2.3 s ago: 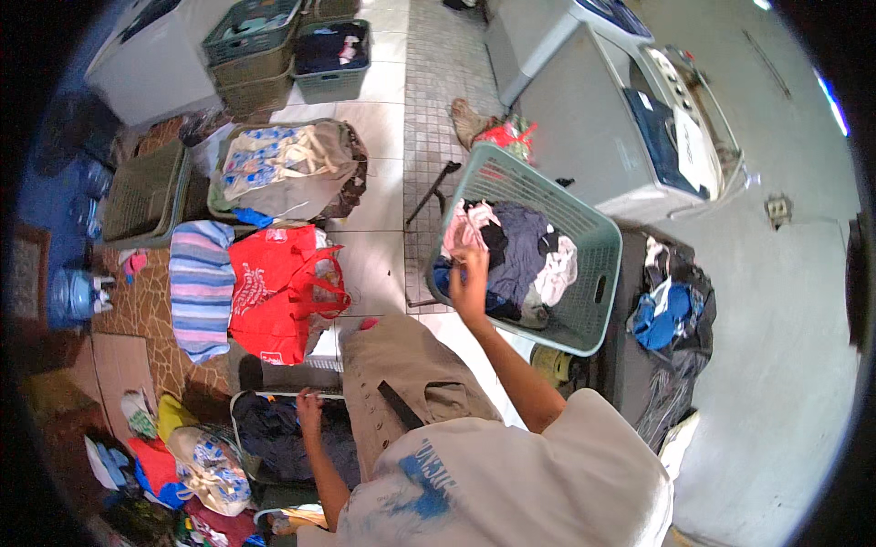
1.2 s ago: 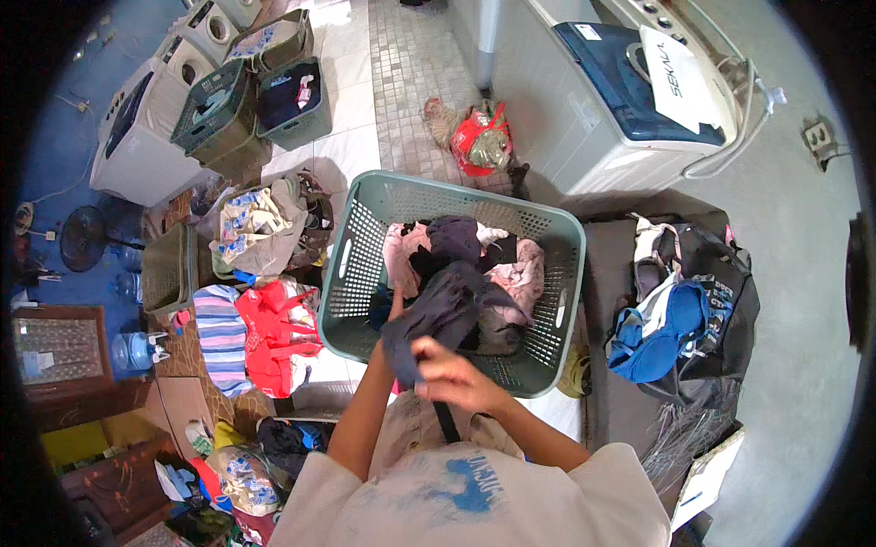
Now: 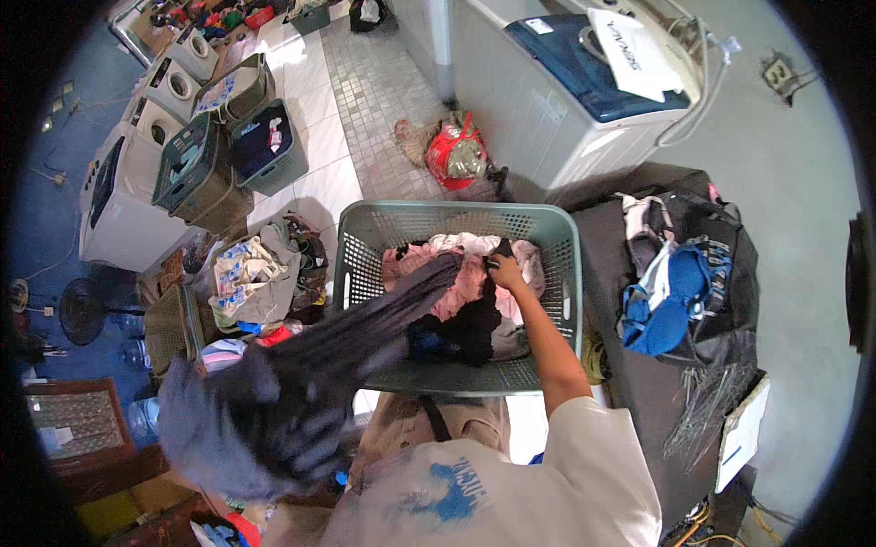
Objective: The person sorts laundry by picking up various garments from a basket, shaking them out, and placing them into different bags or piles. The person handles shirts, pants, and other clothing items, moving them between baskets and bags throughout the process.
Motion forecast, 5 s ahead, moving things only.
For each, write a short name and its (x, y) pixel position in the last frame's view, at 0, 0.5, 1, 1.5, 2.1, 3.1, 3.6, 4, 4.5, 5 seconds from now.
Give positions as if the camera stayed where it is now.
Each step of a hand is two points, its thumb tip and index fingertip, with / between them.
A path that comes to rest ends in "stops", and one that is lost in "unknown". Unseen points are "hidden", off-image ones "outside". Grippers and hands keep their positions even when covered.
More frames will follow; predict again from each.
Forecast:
purple-gray garment: (281, 397) (285, 387) (423, 274) (469, 315) (415, 161) (365, 367) (436, 365) outside (704, 434) (700, 424)
black sock: (501, 250) (503, 263) (606, 242) stops
left hand: (206, 405)/(206, 396) (205, 385)/(193, 370) (375, 313)/(377, 286) (380, 265)/(377, 277) (170, 102)/(277, 73) (371, 312)/(401, 269) (310, 209)/(409, 136) (388, 419)/(508, 437) (717, 511)/(748, 465) (624, 297)/(632, 279)
right hand: (489, 270)/(490, 254) (516, 261)/(522, 256) (588, 265)/(596, 252) (555, 272)/(561, 257) (434, 300)/(465, 234) (414, 354)/(415, 265) (368, 501)/(367, 333) unknown

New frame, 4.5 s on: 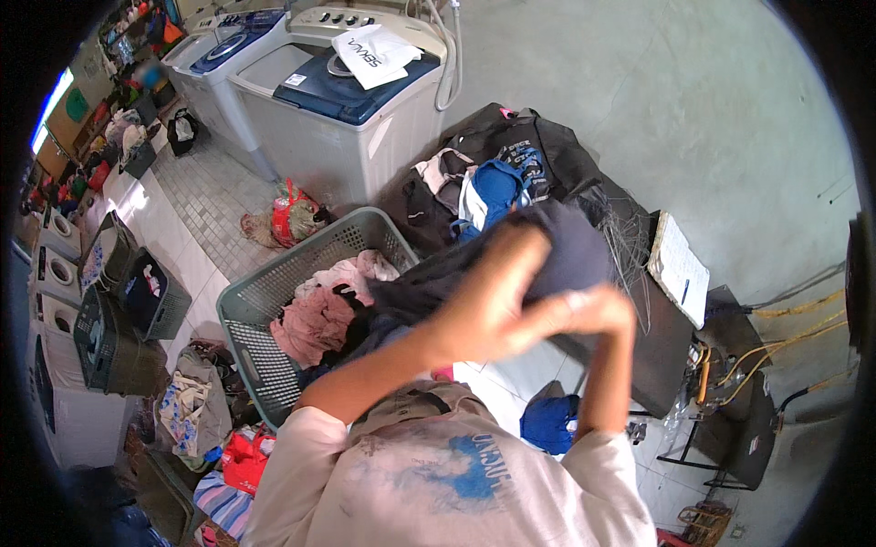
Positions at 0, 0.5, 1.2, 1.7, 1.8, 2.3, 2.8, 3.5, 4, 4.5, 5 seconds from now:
purple-gray garment: (506, 260) (590, 280) (527, 286) (527, 286) (527, 286) (527, 286) (527, 286) (527, 286) (527, 286) (527, 286) hidden
black garment: (359, 328) (359, 328) (373, 347) (357, 309) (345, 302) (249, 268) (320, 260) (388, 218) (293, 195) (616, 350) (530, 292)
left hand: (579, 302)/(572, 245) (418, 229)/(421, 214) (380, 366)/(364, 362) (342, 283)/(345, 294) (307, 281)/(306, 292) (121, 257)/(133, 264) (324, 233)/(286, 136) (358, 235)/(378, 173) (169, 67)/(179, 47) (373, 304)/(379, 294) (347, 393)/(323, 377)
right hand: (533, 325)/(527, 249) (596, 265)/(602, 250) (516, 269)/(531, 251) (377, 309)/(354, 277) (379, 291)/(369, 281) (533, 137)/(511, 141) (355, 219)/(352, 194) (389, 311)/(391, 231) (402, 333)/(406, 312) (727, 311)/(696, 240) (546, 250)/(562, 249)

